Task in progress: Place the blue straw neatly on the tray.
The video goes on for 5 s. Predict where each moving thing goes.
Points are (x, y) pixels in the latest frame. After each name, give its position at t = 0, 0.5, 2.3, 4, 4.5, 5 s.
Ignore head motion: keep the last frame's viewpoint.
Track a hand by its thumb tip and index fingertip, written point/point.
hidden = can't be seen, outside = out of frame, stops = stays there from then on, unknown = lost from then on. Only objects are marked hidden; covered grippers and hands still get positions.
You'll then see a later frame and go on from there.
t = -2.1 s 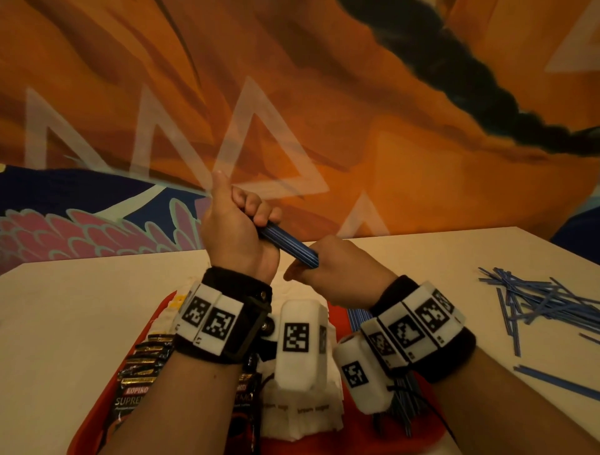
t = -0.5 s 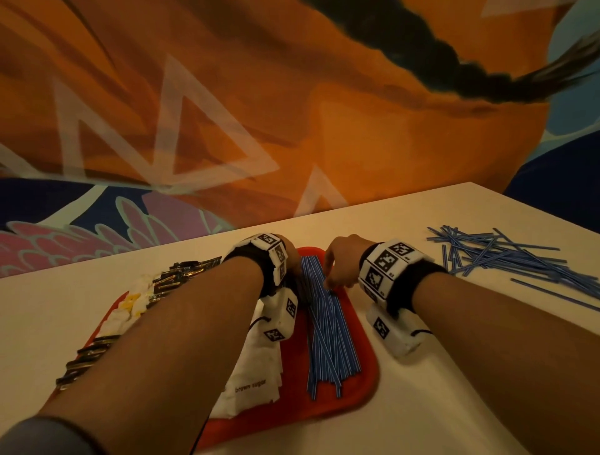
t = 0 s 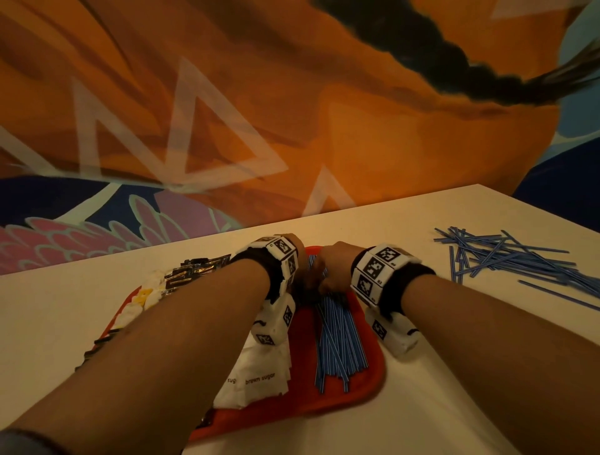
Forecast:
second bundle of blue straws: (506, 255) (506, 255) (474, 258) hidden (438, 275) (411, 259)
left hand: (297, 272)/(292, 263) (326, 266)/(314, 274) (469, 282)/(443, 267) unknown
right hand: (320, 288)/(309, 282) (373, 283)/(365, 272) (513, 270)/(516, 271) (514, 303)/(509, 295) (516, 309)/(517, 302) (516, 310)/(517, 304)

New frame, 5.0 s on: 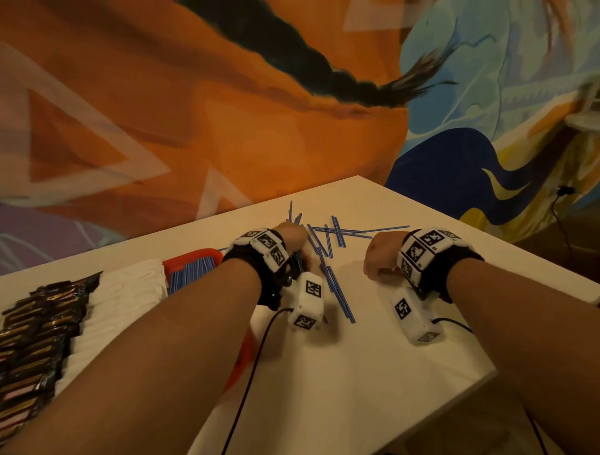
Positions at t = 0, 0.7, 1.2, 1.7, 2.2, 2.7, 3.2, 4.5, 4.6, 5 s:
second bundle of blue straws: (296, 249) (229, 204) (148, 207) (90, 197) (155, 205) (146, 210) outside (67, 199) (82, 200) (111, 213)
single blue straw: hidden hidden hidden hidden hidden hidden hidden (156, 145) (131, 182) hidden
left hand: (303, 239)/(304, 244) (237, 191)/(235, 194) (152, 191)/(151, 191) (104, 198)/(110, 187) (160, 224)/(166, 230) (178, 209)/(158, 236) outside (83, 182)/(91, 217) (97, 186)/(115, 223) (143, 203)/(128, 234)
right hand: (371, 279)/(375, 275) (232, 258)/(236, 262) (179, 253)/(181, 268) (144, 271)/(124, 268) (157, 89)/(142, 108) (131, 125)/(120, 158) (87, 191)/(98, 238) (177, 74)/(160, 97) (137, 113)/(128, 139) (109, 117)/(125, 133)

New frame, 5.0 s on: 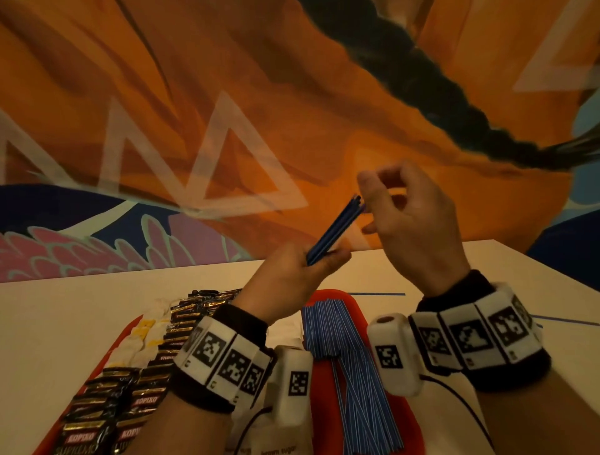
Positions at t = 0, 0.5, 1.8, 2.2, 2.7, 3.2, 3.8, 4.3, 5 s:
second bundle of blue straws: (317, 251) (310, 256) (315, 247) (306, 232) (316, 237) (318, 233) (305, 246) (324, 264) (348, 370)
left hand: (353, 249)/(324, 274) (311, 258)/(298, 265) (343, 256)/(346, 238) (302, 233)/(304, 223) (319, 218)/(319, 227) (310, 200)/(314, 221) (266, 189)/(282, 226) (331, 255)/(338, 277) (345, 393)/(342, 398)
right hand: (364, 168)/(362, 182) (328, 279)/(306, 250) (335, 246)/(343, 248) (330, 216)/(336, 198) (343, 189)/(324, 198) (350, 184)/(335, 177) (311, 274)/(315, 274) (346, 305)/(357, 310) (377, 415)/(366, 382)

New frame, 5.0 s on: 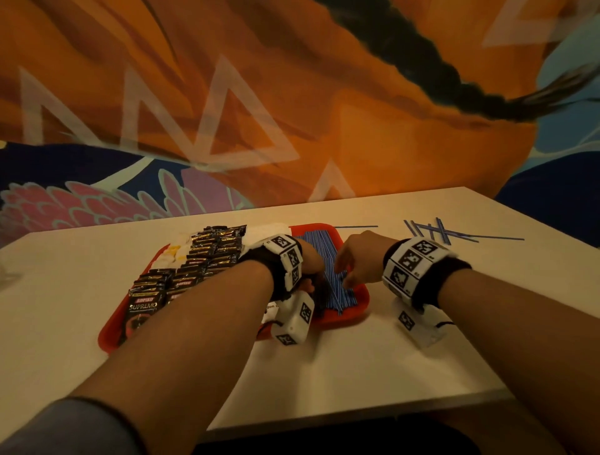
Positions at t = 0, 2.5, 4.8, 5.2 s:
second bundle of blue straws: (332, 284) (329, 300) stops
third bundle of blue straws: (437, 231) (437, 231) (389, 222) (368, 198)
right hand: (341, 287)/(336, 272) (449, 258)/(458, 241) (419, 267)/(433, 263) (411, 273)/(425, 269)

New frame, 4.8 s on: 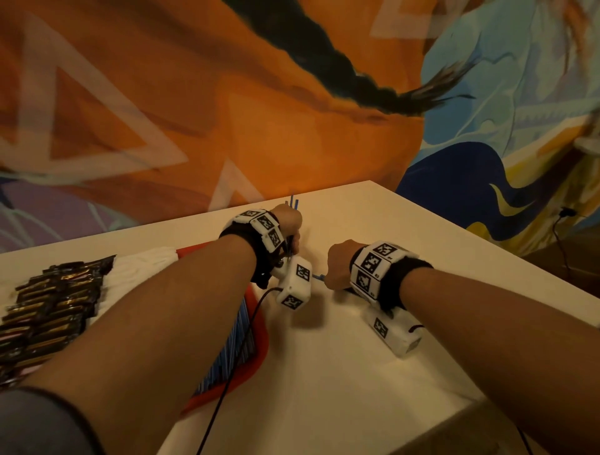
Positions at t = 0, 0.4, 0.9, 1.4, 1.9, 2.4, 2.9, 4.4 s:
third bundle of blue straws: (292, 235) (263, 212) (235, 211) (220, 219) (189, 203) (207, 199) (179, 208) (39, 173)
left hand: (292, 227)/(301, 229) (260, 207)/(265, 202) (227, 185)/(238, 204) (210, 198)/(230, 217) (165, 187)/(184, 212) (190, 182)/(194, 220) (160, 171)/(177, 206) outside/(25, 160)
right hand: (328, 281)/(341, 277) (320, 291)/(333, 286) (328, 286)/(332, 275) (238, 207)/(234, 208) (177, 189)/(184, 195) (202, 102)/(176, 111) (156, 109)/(132, 124) (108, 235)/(85, 249)

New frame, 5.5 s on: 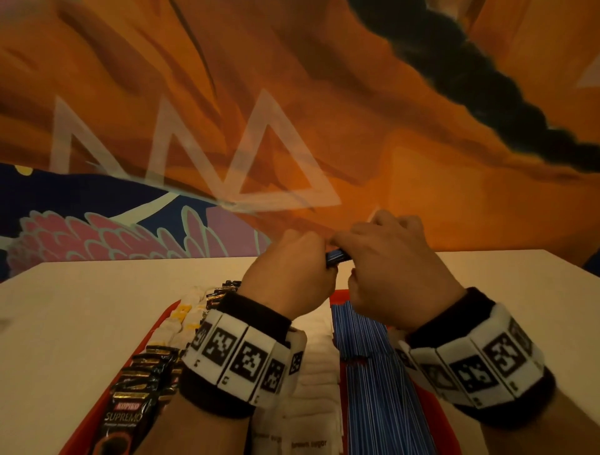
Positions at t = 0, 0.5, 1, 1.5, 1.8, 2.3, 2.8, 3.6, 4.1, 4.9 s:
third bundle of blue straws: (335, 257) (343, 267) (352, 240) (359, 236) (352, 236) (339, 238) (348, 244) (358, 229) (354, 348) (364, 404)
left hand: (333, 257)/(328, 264) (333, 271)/(335, 258) (359, 237)/(357, 228) (352, 233)/(350, 226) (354, 232)/(350, 225) (303, 186)/(290, 222) (328, 195)/(318, 219) (351, 214)/(359, 237) (362, 323)/(361, 332) (364, 390)/(353, 393)
right hand: (347, 270)/(330, 256) (347, 259)/(367, 275) (356, 232)/(369, 249) (430, 155)/(380, 174) (357, 215)/(346, 193) (349, 236)/(344, 245) (400, 169)/(360, 179) (376, 258)/(375, 262) (392, 375)/(386, 339) (383, 406)/(378, 377)

